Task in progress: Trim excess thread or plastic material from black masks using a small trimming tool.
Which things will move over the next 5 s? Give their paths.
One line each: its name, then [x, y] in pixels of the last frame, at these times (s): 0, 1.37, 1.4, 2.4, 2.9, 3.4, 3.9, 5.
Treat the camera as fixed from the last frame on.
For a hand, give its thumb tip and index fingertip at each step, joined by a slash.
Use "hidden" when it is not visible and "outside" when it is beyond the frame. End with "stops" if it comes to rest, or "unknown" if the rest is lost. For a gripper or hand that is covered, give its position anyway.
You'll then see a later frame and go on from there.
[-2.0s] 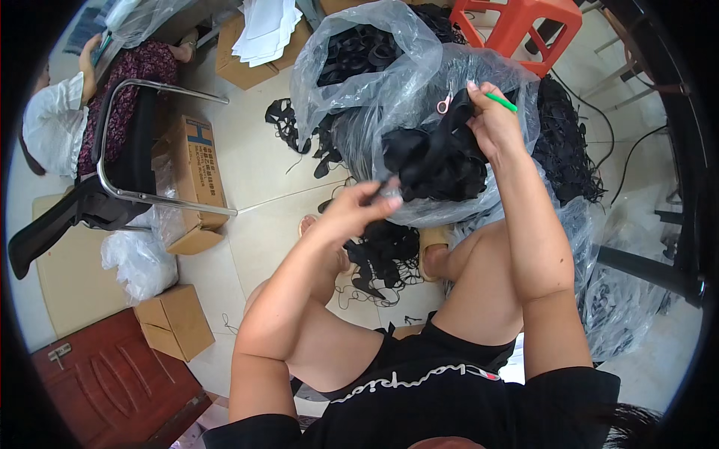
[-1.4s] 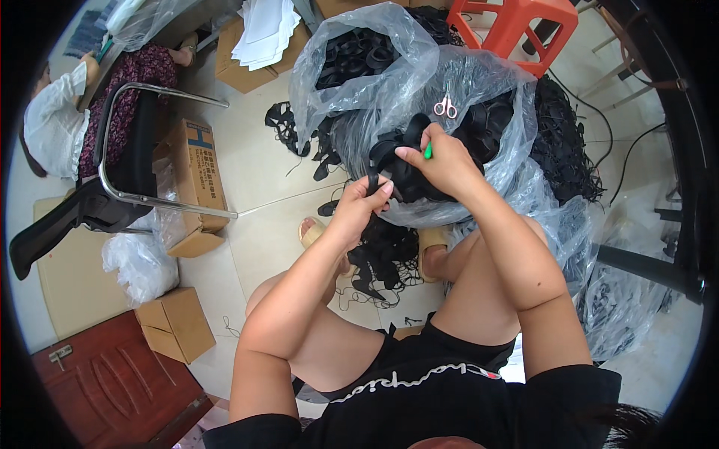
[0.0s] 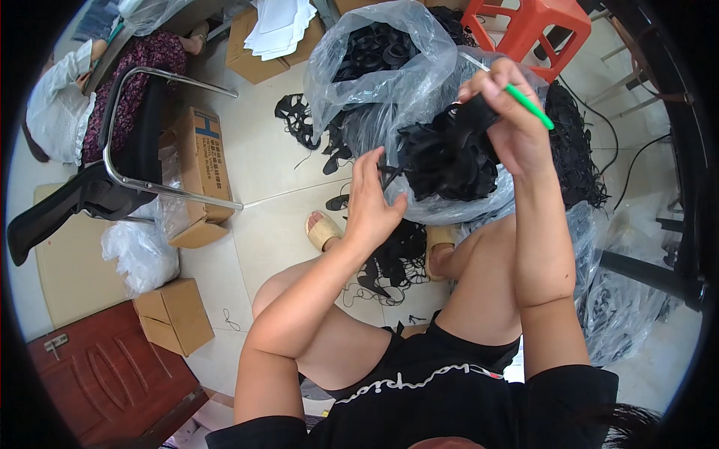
green-handled trimming tool: [521, 99] [461, 122] [460, 114] [442, 131] [434, 151] [433, 122] [455, 135] [448, 129]
bunch of connected black masks: [448, 161] [445, 177] [445, 176] [417, 170] [399, 178] [418, 174] [426, 177] [431, 173]
black mask: hidden hidden hidden [384, 156] [371, 150] [392, 155] [397, 148] [401, 138]
left hand: [403, 181]/[390, 164] [410, 183]/[418, 196] [408, 182]/[418, 196] [394, 171]/[392, 153] [382, 160]/[377, 147] [374, 173]/[387, 161] [359, 145]/[382, 135] [410, 170]/[402, 181]
right hand: [488, 85]/[499, 84] [443, 124]/[455, 117] [440, 122]/[452, 115] [413, 116]/[404, 100] [405, 148]/[406, 138] [407, 133]/[408, 130] [410, 144]/[426, 133] [411, 136]/[433, 134]

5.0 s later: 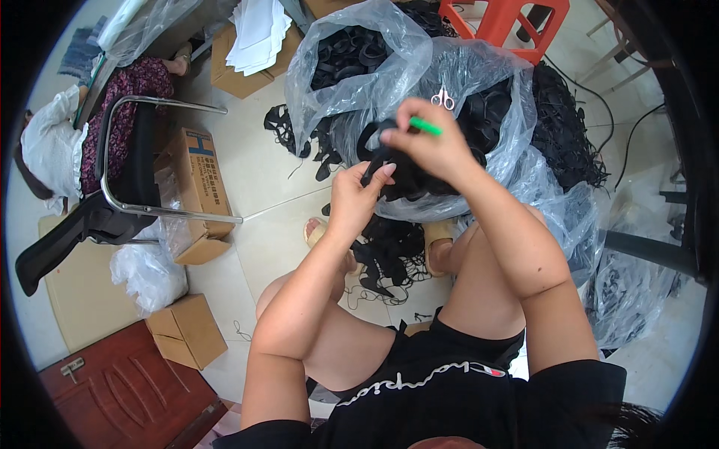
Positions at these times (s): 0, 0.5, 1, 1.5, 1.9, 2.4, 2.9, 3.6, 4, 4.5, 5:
green-handled trimming tool: [424, 126] [551, 80] [382, 26] [428, 127] [385, 224] [411, 157] [388, 183] [410, 129] [418, 150] [476, 83] [430, 135]
bunch of connected black masks: [412, 172] [429, 166] [420, 171] [405, 168] [405, 157] [378, 187] [365, 192] [385, 189] [385, 190] [427, 161] [406, 172]
black mask: [379, 140] [486, 89] hidden hidden hidden hidden hidden hidden hidden hidden hidden
black mask: hidden hidden hidden hidden [359, 154] [350, 164] [337, 169] [354, 180] [362, 174] [426, 122] [392, 139]
left hand: [391, 171]/[385, 183] [378, 203]/[368, 199] [383, 186]/[374, 187] [358, 170]/[361, 163] [335, 143]/[364, 152] [332, 162]/[339, 164] [324, 160]/[333, 153] [331, 170]/[373, 173] [331, 156]/[352, 141] [404, 200]/[402, 198] [362, 172]/[366, 175]
right hand: [388, 137]/[409, 132] [502, 46]/[502, 54] [355, 30]/[381, 23] [402, 146]/[418, 132] [359, 227]/[371, 205] [378, 153]/[376, 142] [372, 173]/[367, 163] [380, 147]/[381, 146] [373, 156]/[386, 145] [440, 66]/[448, 70] [409, 127]/[406, 117]

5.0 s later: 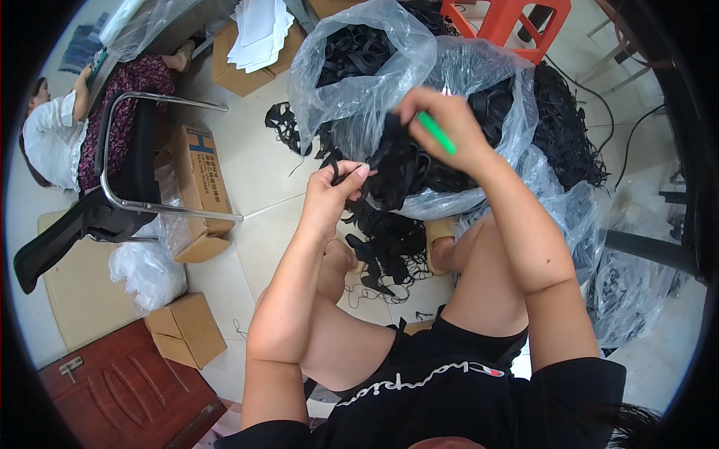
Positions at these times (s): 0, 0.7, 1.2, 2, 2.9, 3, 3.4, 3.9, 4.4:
green-handled trimming tool: [435, 131] [507, 88] [474, 101] [395, 134] [389, 135] [396, 120] [432, 120] [518, 90] [582, 98]
bunch of connected black masks: [410, 168] [418, 164] [399, 171] [382, 176] [378, 176] [384, 172] [376, 149] [421, 110] [445, 104]
black mask: [397, 135] [425, 81] [408, 115] hidden hidden hidden hidden hidden hidden
black offcut loop: hidden hidden [344, 174] [326, 179] [293, 194] [302, 192] hidden hidden hidden
left hand: [366, 168]/[369, 171] [359, 171]/[360, 168] [351, 171]/[369, 162] [301, 159]/[324, 150] [262, 174]/[291, 182] [269, 159]/[303, 178] [367, 178]/[320, 139] [410, 189]/[368, 149] [362, 151]/[374, 142]
right hand: [414, 123]/[411, 114] [453, 65]/[459, 66] [419, 88]/[423, 88] [366, 149]/[372, 151] [383, 145]/[389, 131] [382, 127]/[391, 116] [390, 107]/[412, 103] [479, 53]/[496, 62] [561, 48]/[563, 58]

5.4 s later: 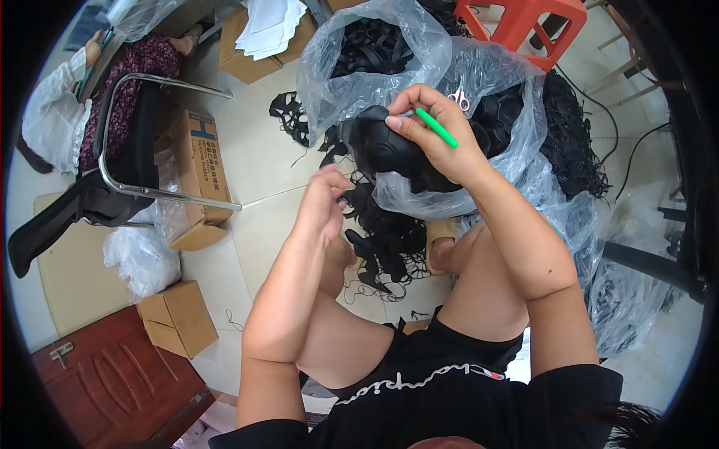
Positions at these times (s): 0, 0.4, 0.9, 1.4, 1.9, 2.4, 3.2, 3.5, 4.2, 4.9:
green-handled trimming tool: [434, 125] [424, 131] [433, 142] [411, 168] [420, 121] [488, 103] [421, 149] [433, 132] [539, 76] [411, 165]
bunch of connected black masks: [399, 152] [401, 165] [389, 180] [382, 187] [404, 181] [422, 153] [422, 168] [418, 167] [421, 169] [398, 180]
black mask: [377, 139] [373, 154] [359, 157] [351, 158] [379, 168] [405, 121] [392, 151] [395, 148] [474, 73] hidden
left hand: [351, 179]/[345, 165] [383, 186]/[390, 152] [355, 146]/[362, 150] [351, 148]/[357, 148] [357, 154]/[387, 161] [314, 151]/[330, 136] [407, 164]/[403, 169] [396, 166]/[393, 169] [371, 197]/[364, 190] [366, 189]/[353, 173]
right hand: [392, 121]/[397, 114] [389, 133]/[388, 118] [393, 142]/[386, 136] [386, 158]/[378, 147] [388, 139]/[383, 136] [438, 86]/[435, 79] [396, 146]/[413, 134] [394, 139]/[422, 125] [484, 41]/[503, 59] [401, 165]/[408, 155]

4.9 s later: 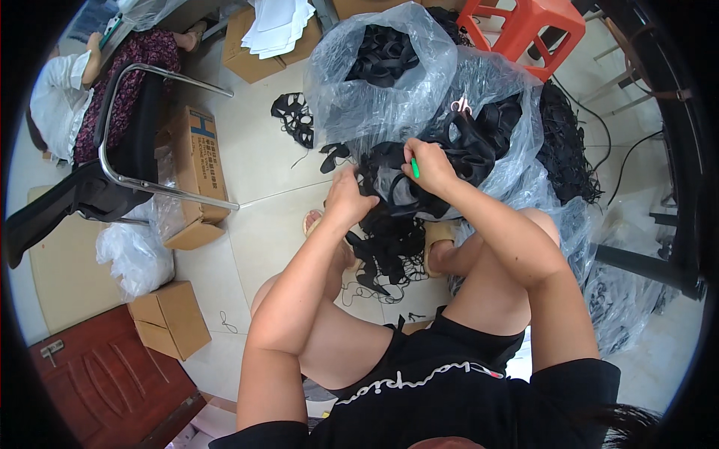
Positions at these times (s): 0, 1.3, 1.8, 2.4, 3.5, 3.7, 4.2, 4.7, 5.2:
green-handled trimming tool: [415, 167] [457, 132] [434, 178] [438, 137] [508, 102] [491, 105] [506, 102] [483, 60] [410, 168]
bunch of connected black masks: [402, 182] [398, 183] [391, 188] [400, 178] [438, 156] [441, 168] [430, 165] [411, 186] [398, 191]
black mask: hidden [371, 163] [367, 166] [385, 170] [451, 110] [443, 120] [429, 106] [451, 102] hidden
left hand: [370, 191]/[357, 174] [369, 152]/[376, 158] [367, 153]/[372, 157] [357, 152]/[384, 147] [394, 162]/[390, 136] [417, 190]/[415, 180] [391, 183]/[387, 181] [376, 209]/[363, 205] [363, 193]/[346, 183]
right hand: [405, 167]/[413, 158] [411, 140]/[409, 141] [399, 169]/[398, 156] [407, 143]/[406, 139] [475, 89]/[482, 87] [453, 96]/[460, 95] [457, 87]/[475, 98] [443, 72]/[463, 76] [406, 161]/[408, 148]

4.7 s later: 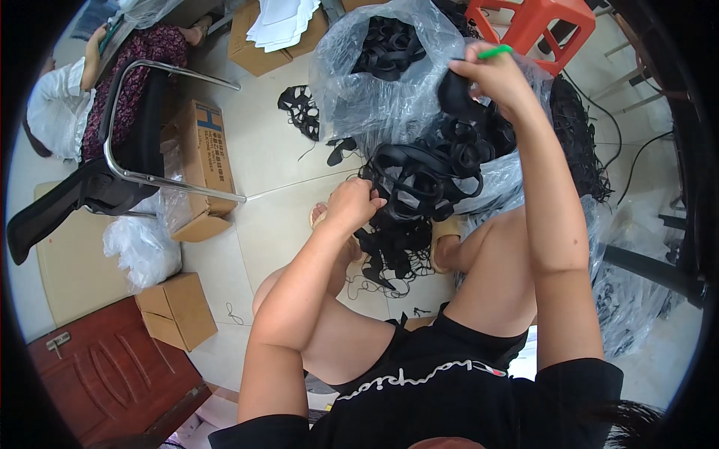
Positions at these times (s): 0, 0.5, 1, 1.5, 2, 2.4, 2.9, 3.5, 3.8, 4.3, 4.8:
green-handled trimming tool: [492, 52] [418, 161] [459, 137] [458, 132] [463, 142] [435, 157] [438, 122] [496, 108] [501, 102] [434, 146] [575, 99]
bunch of connected black masks: [418, 180] [405, 184] [409, 175] [413, 178] [408, 181] [402, 183] [407, 180] [417, 171] [430, 163] [402, 178] [412, 184]
black mask: hidden hidden [382, 130] [381, 148] [383, 152] [375, 152] [385, 165] [421, 124] [442, 135] [386, 138] [528, 97]
left hand: [382, 203]/[369, 198] [369, 186]/[352, 176] [402, 159]/[397, 145] [388, 156]/[385, 137] [388, 158]/[384, 140] [380, 155]/[378, 139] [369, 163]/[379, 148] [322, 137]/[339, 122] [406, 171]/[407, 147] [408, 162]/[413, 158] [362, 185]/[360, 186]
right hand: [450, 63]/[471, 68] [414, 154]/[416, 141] [417, 135]/[434, 128] [421, 139]/[412, 131] [437, 130]/[428, 131] [408, 155]/[412, 145] [412, 124]/[411, 134] [453, 105]/[466, 101] [469, 102]/[476, 96] [402, 146]/[420, 141] [538, 70]/[541, 75]

